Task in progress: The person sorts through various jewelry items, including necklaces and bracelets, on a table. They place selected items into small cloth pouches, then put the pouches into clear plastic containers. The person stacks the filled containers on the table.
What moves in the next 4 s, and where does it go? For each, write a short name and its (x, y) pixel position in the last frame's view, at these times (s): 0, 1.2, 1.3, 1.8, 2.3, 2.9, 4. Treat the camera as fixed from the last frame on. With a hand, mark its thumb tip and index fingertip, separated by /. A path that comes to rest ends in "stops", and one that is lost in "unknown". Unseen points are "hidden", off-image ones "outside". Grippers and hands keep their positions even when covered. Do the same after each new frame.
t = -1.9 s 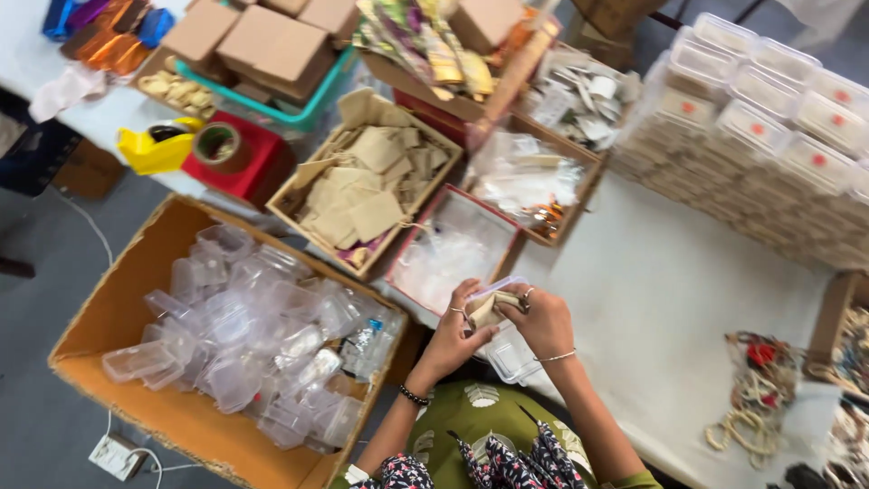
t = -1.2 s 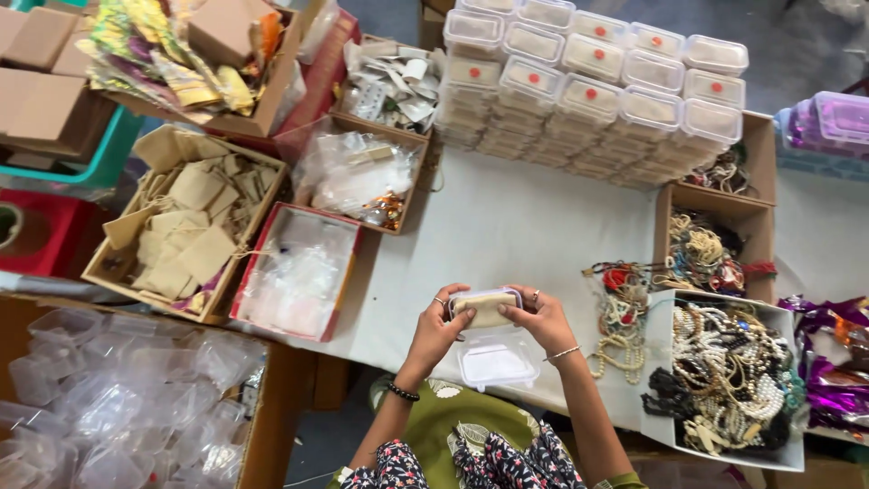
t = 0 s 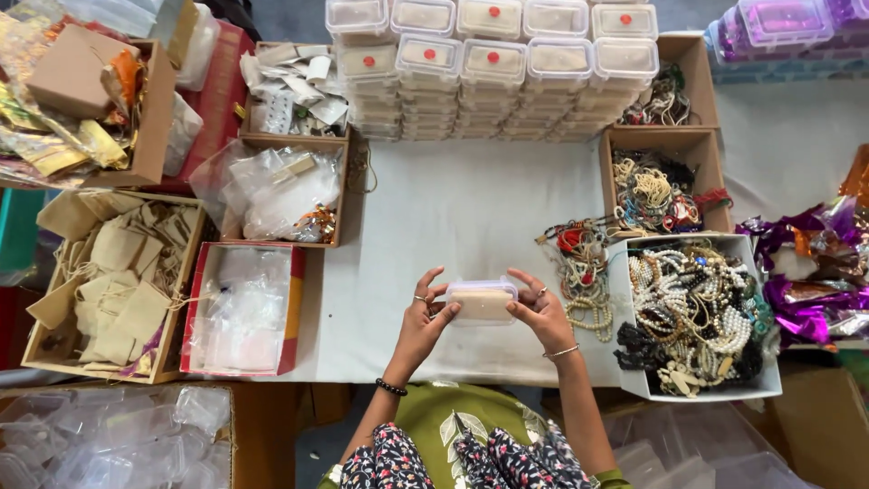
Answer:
clear plastic container: (482, 302) (438, 281) (437, 278) (418, 217) (360, 56) (366, 48) (366, 48)
beige cloth pouch: (482, 303) (438, 283) (437, 280) (418, 217) (360, 56) (366, 48) (366, 48)
left hand: (459, 307)/(438, 269) (422, 287)/(421, 267) (420, 284)/(421, 267) (412, 248)/(406, 230) (381, 72)/(329, 86) (393, 196)/(389, 183) (421, 306)/(429, 310)
right hand: (507, 306)/(511, 273) (464, 287)/(462, 268) (463, 286)/(461, 267) (472, 252)/(472, 231) (530, 275)/(531, 262) (568, 251)/(576, 240) (603, 245)/(608, 231)

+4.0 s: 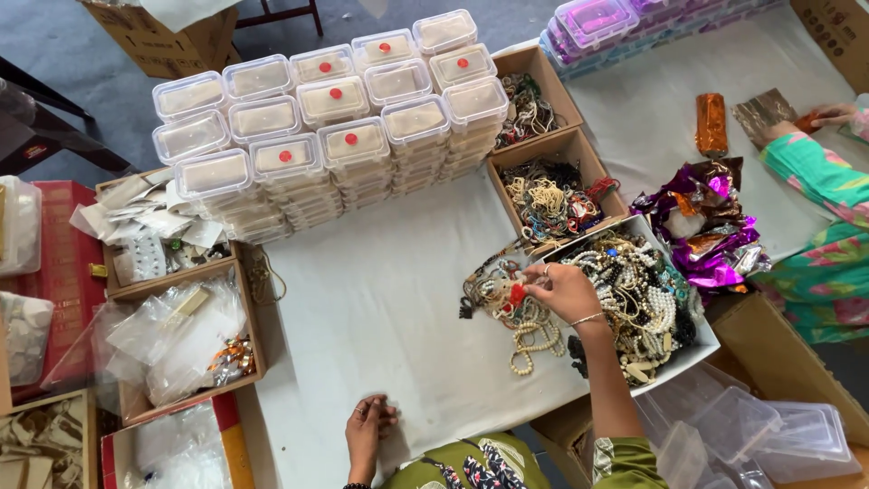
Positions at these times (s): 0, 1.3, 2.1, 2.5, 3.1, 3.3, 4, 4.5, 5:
blue beaded necklace: hidden hidden (564, 180) (477, 289) (427, 330) (427, 323) (428, 287) (405, 332) (406, 335)
gold beaded necklace: hidden hidden (544, 240) (457, 372) (420, 408) (409, 414) (363, 390) (373, 410) (384, 400)
left hand: (375, 399)/(385, 398) (423, 376)/(436, 368) (429, 372)/(439, 366) (419, 292)/(444, 278) (385, 325)/(414, 288) (408, 334)/(408, 297) (333, 356)/(337, 346) (404, 349)/(397, 330) (389, 344)/(393, 335)
right hand: (524, 286)/(524, 270) (532, 228)/(543, 220) (584, 157)/(591, 149) (516, 263)/(511, 236) (438, 335)/(440, 317) (437, 327)/(438, 314) (444, 307)/(448, 298) (413, 337)/(414, 325) (414, 343)/(415, 329)

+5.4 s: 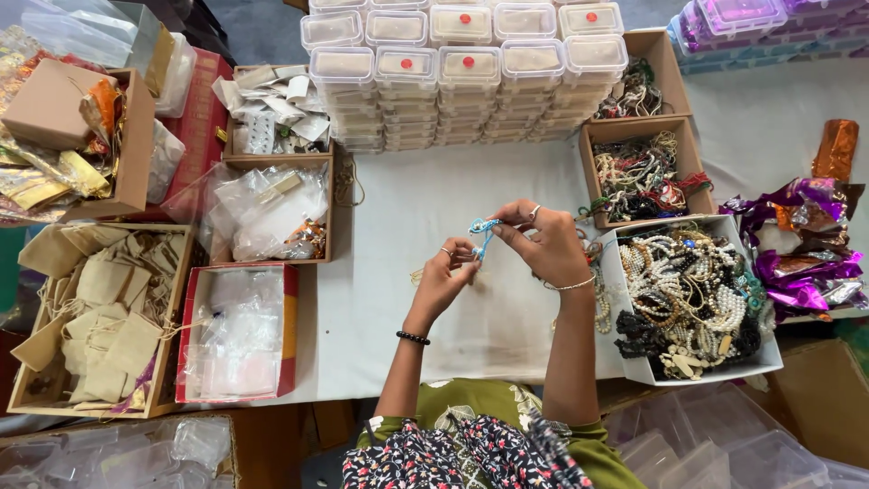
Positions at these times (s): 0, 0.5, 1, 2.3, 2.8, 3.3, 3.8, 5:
blue beaded necklace: (482, 232) (481, 231) (475, 249) (494, 240) (481, 236) (488, 223) (450, 240) (477, 243)
gold beaded necklace: (464, 269) (461, 262) hidden (398, 299) (381, 301) stops
left hand: (476, 262)/(470, 250) (466, 242)/(464, 240) (466, 249)/(464, 249) (345, 297)/(331, 297) (480, 258)/(474, 241) (470, 246)/(476, 244) (461, 238)/(458, 238) (468, 241)/(456, 213)
right hand: (496, 226)/(497, 217) (498, 227)/(497, 217) (492, 241)/(490, 231) (502, 228)/(503, 220) (493, 228)/(495, 222) (506, 208)/(511, 199) (469, 249)/(480, 241) (478, 228)/(492, 227)

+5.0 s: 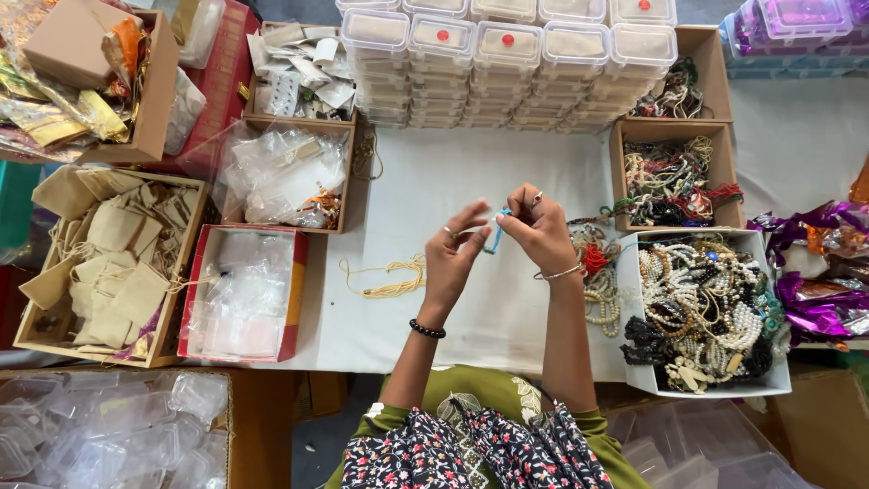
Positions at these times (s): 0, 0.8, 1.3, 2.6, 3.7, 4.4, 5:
blue beaded necklace: (498, 231) (498, 239) (501, 227) (497, 250) (499, 234) stops
left hand: (489, 228)/(479, 197) (494, 225)/(492, 223) (491, 231)/(495, 221) (493, 249)/(501, 234) (489, 236)/(495, 231) (490, 235)/(486, 233) (490, 242)/(490, 236)
right hand: (501, 216)/(516, 216) (498, 222)/(503, 210) (504, 227)/(512, 202) (511, 239)/(523, 214) (508, 238)/(506, 213) (503, 236)/(506, 227) (502, 239)/(503, 229)

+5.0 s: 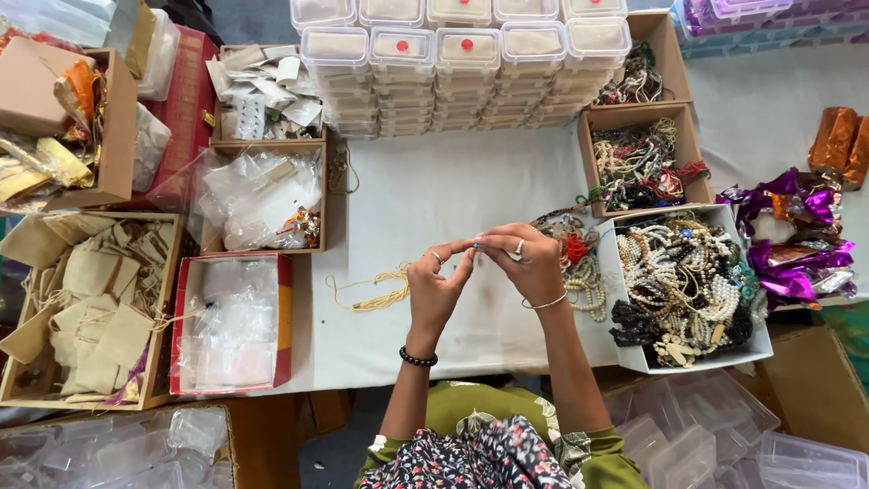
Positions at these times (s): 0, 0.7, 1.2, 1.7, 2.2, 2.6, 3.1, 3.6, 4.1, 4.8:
left hand: (470, 251)/(469, 244) (464, 249)/(462, 249) (471, 246)/(470, 246) (474, 251)/(473, 243) (474, 248)/(472, 242) (472, 246)/(476, 241) (474, 247)/(475, 236) (471, 246)/(466, 241) (448, 240)/(458, 237) (480, 249)/(483, 244)

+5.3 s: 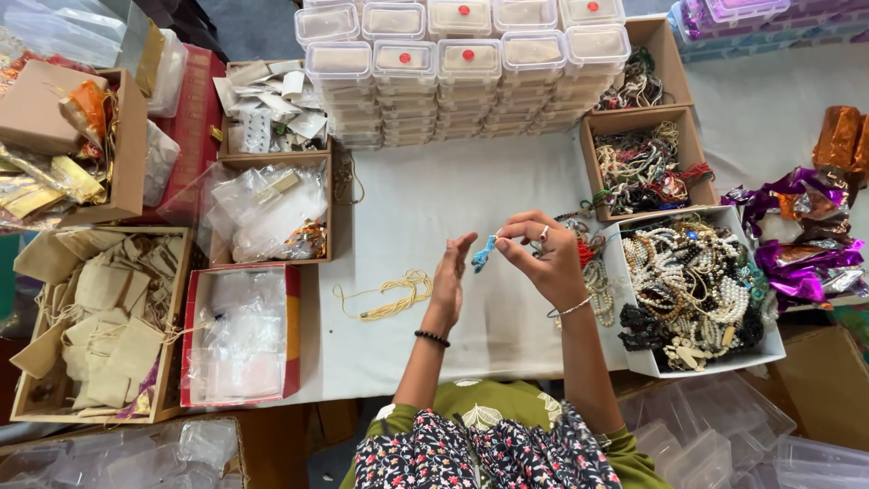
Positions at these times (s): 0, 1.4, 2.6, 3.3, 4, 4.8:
blue beaded necklace: (483, 253) (435, 284) (445, 285) (512, 255) (532, 293) (549, 319)
left hand: (453, 243)/(474, 234) (420, 260)/(443, 238) (432, 253)/(448, 231) (264, 330)/(247, 326) (162, 307)/(147, 295) (426, 274)/(425, 267)
right hand: (499, 242)/(501, 236) (457, 251)/(463, 240) (452, 267)/(442, 249) (521, 244)/(502, 233) (539, 274)/(520, 263) (556, 306)/(545, 292)

